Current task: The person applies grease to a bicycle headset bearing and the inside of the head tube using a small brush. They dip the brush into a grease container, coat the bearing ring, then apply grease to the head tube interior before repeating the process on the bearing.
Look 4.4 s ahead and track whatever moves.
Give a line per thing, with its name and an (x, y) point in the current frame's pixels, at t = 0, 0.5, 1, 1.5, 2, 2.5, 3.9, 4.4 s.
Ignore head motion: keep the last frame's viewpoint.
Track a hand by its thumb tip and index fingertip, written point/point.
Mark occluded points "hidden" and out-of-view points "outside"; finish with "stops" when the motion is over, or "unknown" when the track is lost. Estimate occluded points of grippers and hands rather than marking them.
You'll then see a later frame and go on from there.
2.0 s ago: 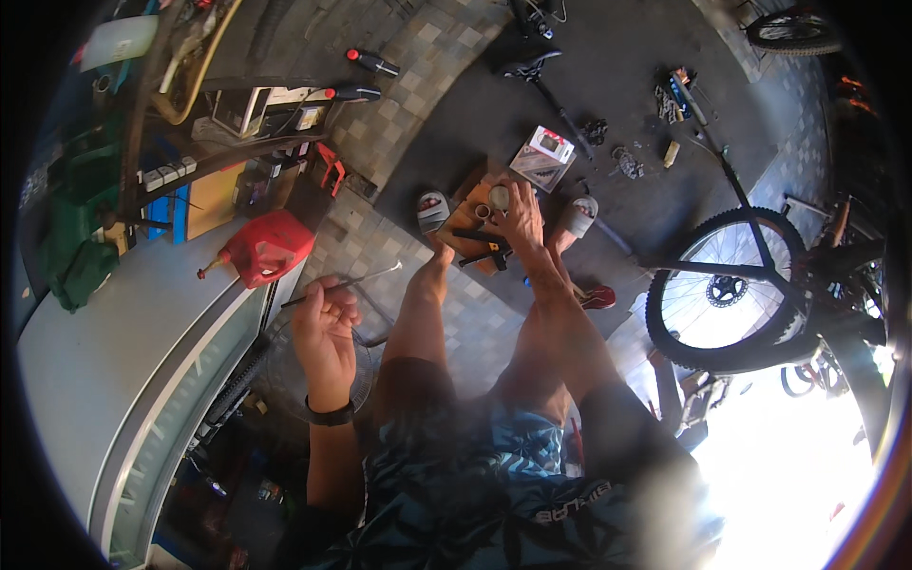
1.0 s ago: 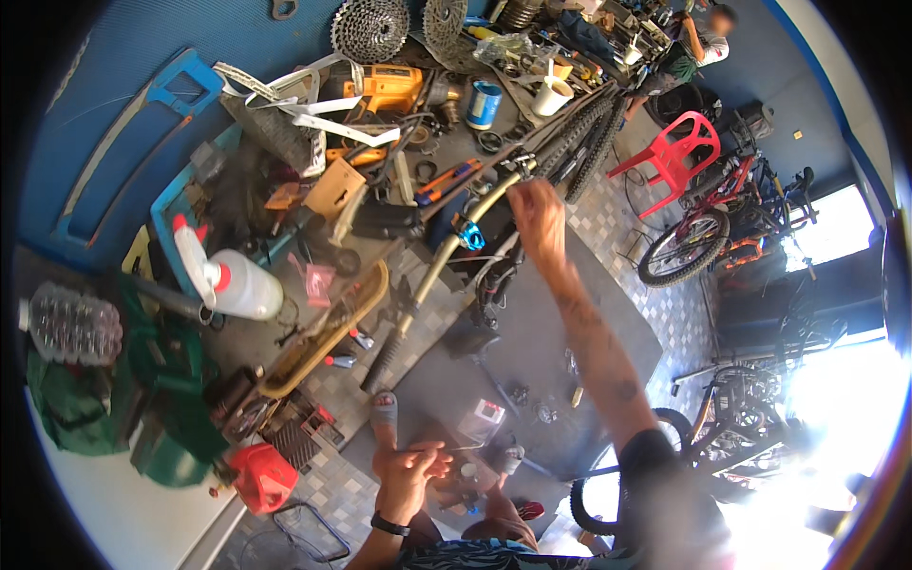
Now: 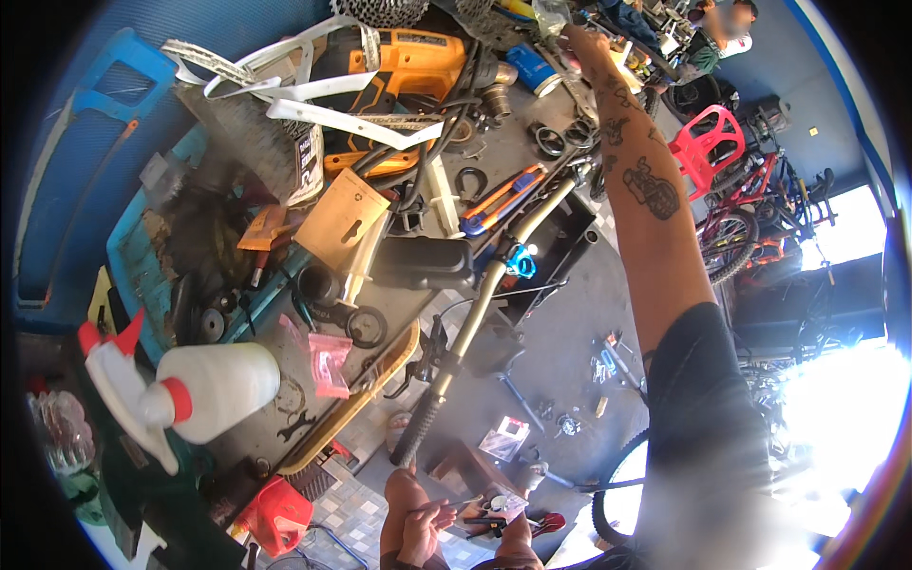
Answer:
small thin grease brush: (453, 506) outside hidden hidden hidden hidden hidden hidden
metal headset bearing ring: hidden (681, 205) hidden hidden hidden hidden (778, 569) (777, 568)
left hand: (435, 506)/(444, 502) (470, 522)/(479, 516) unknown
right hand: (557, 28)/(561, 37) (719, 196)/(679, 181) unknown

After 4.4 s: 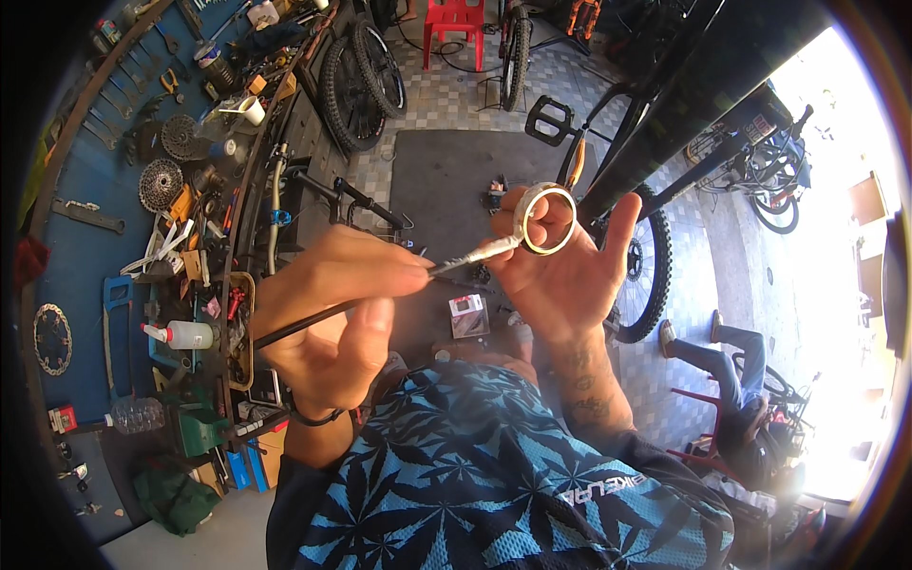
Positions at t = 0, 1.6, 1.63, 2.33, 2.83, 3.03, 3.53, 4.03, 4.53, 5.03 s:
small thin grease brush: (392, 285) (408, 325) (409, 324) (391, 277) (379, 267) (406, 287) (384, 281) (366, 259) (391, 275) (406, 301)
metal headset bearing ring: (546, 218) (512, 210) (512, 208) (501, 168) (506, 172) (505, 170) (511, 173) (511, 181) stops
left hand: (383, 298)/(409, 268) (406, 336)/(432, 311) (407, 335)/(433, 310) (386, 292)/(407, 267) (377, 279)/(396, 248) (395, 293)/(416, 267) (386, 285)/(402, 256) (364, 268)/(375, 239) (379, 283)/(396, 258) (405, 300)/(425, 277)
right hand: (635, 201)/(550, 202) (616, 197)/(521, 205) (615, 198)/(523, 203) (624, 202)/(517, 168) (629, 209)/(520, 167) (628, 209)/(519, 165) (634, 211)/(526, 161) (626, 207)/(524, 172) (623, 205)/(528, 182) (622, 202)/(526, 187)

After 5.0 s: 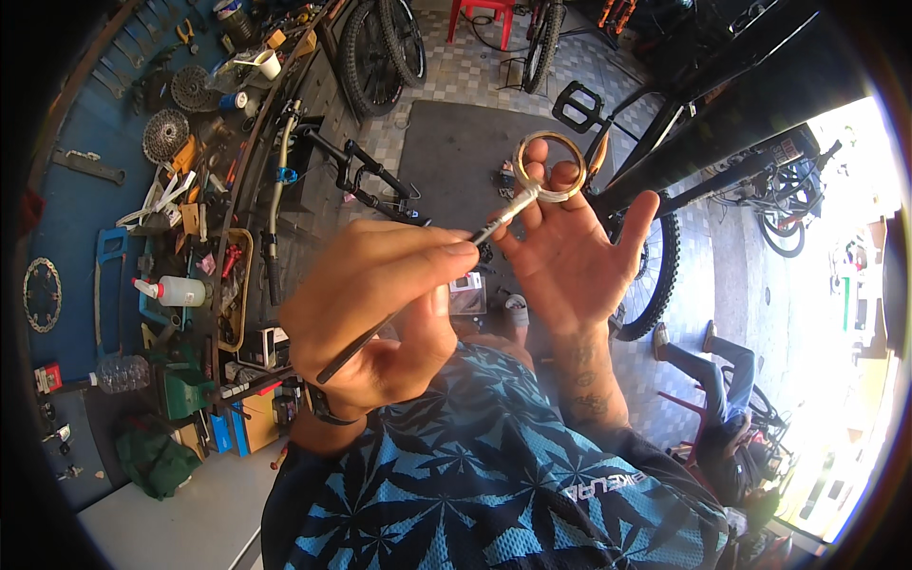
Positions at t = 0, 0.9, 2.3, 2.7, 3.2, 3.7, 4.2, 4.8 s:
small thin grease brush: (432, 276) (430, 271) (373, 221) (407, 259) (414, 271) (446, 298) (399, 236) (401, 254)
metal headset bearing ring: (549, 167) (541, 168) (549, 183) (544, 196) (544, 184) stops
left hand: (429, 275)/(458, 252) (426, 271)/(451, 244) (370, 228)/(388, 191) (409, 259)/(440, 226) (412, 270)/(451, 241) (439, 294)/(481, 264) (404, 234)/(429, 208) (408, 253)/(435, 225)
right hand: (658, 201)/(567, 170) (645, 185)/(563, 168) (657, 198)/(563, 171) (679, 216)/(559, 182) (675, 209)/(560, 162) (675, 214)/(543, 150) (670, 212)/(563, 161) (668, 213)/(560, 159)

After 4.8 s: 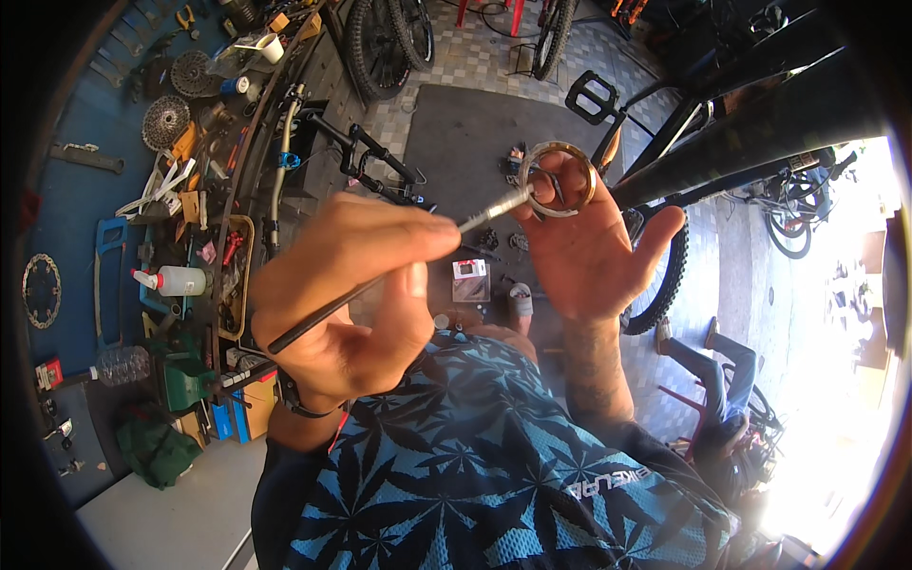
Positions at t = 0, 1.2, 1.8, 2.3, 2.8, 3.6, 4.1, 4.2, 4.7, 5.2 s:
small thin grease brush: (406, 261) (377, 182) (399, 229) (373, 214) (424, 250) (420, 241) (438, 263) (422, 287) (436, 350) (441, 339)
metal headset bearing ring: (557, 180) (530, 189) (525, 187) (536, 187) (525, 187) (516, 178) (507, 165) (515, 171) (508, 299) (519, 316)
left hand: (414, 259)/(444, 231) (376, 177)/(398, 160) (406, 226)/(433, 203) (376, 212)/(395, 187) (431, 246)/(461, 215) (419, 233)/(448, 199) (453, 251)/(470, 232) (435, 276)/(442, 252) (440, 344)/(439, 338) (447, 332)/(444, 324)
right hand: (687, 219)/(580, 157) (639, 278)/(528, 196) (628, 267)/(525, 188) (678, 246)/(547, 173) (659, 247)/(531, 182) (623, 241)/(516, 176) (578, 236)/(508, 171) (601, 212)/(519, 175) (545, 296)/(514, 300) (545, 321)/(524, 319)

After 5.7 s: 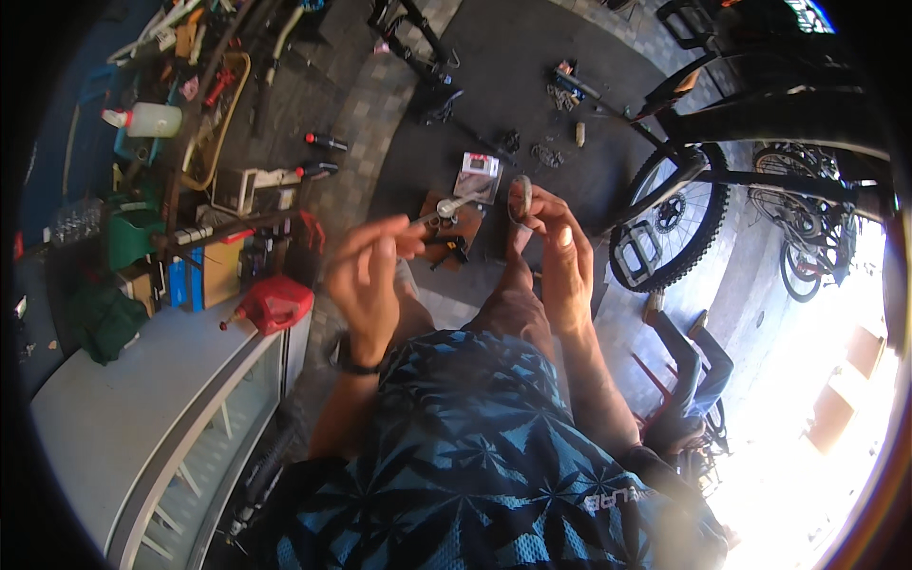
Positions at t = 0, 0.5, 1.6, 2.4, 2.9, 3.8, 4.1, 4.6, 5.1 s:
small thin grease brush: (413, 228) (464, 318) (455, 377) (434, 374) (435, 378) (458, 396) (468, 370) (468, 389) (452, 377)
metal headset bearing ring: (520, 198) (544, 207) (544, 248) (546, 258) (545, 244) (550, 238) (563, 219) (548, 209) (552, 206)
left hand: (388, 240)/(398, 224) (454, 327)/(474, 309) (453, 373)/(483, 356) (440, 374)/(469, 343) (438, 380)/(473, 363) (455, 385)/(495, 385) (453, 376)/(487, 365) (468, 374)/(514, 374) (451, 373)/(484, 364)
right hand: (564, 233)/(521, 209) (613, 280)/(535, 206) (610, 330)/(541, 249) (608, 355)/(543, 254) (599, 341)/(544, 243) (646, 350)/(539, 220) (686, 308)/(561, 202) (697, 277)/(556, 194) (705, 266)/(562, 197)

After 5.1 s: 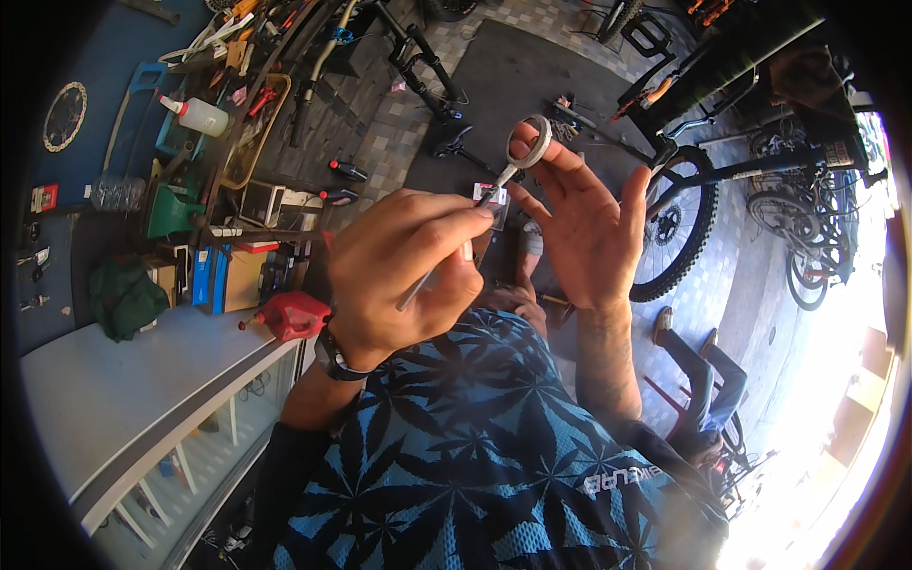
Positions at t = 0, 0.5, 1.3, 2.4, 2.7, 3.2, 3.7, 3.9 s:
small thin grease brush: (460, 232) (476, 234) (426, 144) (405, 160) (401, 162) (403, 187) (420, 222) (438, 217)
metal headset bearing ring: (529, 141) (530, 155) (531, 184) (531, 184) (529, 181) (530, 175) (528, 175) (523, 178)
left hand: (460, 238)/(483, 209) (476, 228)/(510, 202) (428, 145)/(451, 128) (408, 165)/(420, 147) (410, 162)/(419, 143) (416, 185)/(426, 171) (439, 223)/(452, 211) (457, 216)/(471, 203)
right hand: (652, 170)/(536, 137) (650, 180)/(536, 155) (660, 180)/(534, 181) (662, 181)/(540, 185) (658, 171)/(539, 176) (657, 163)/(541, 173) (651, 169)/(538, 173) (647, 170)/(533, 177)

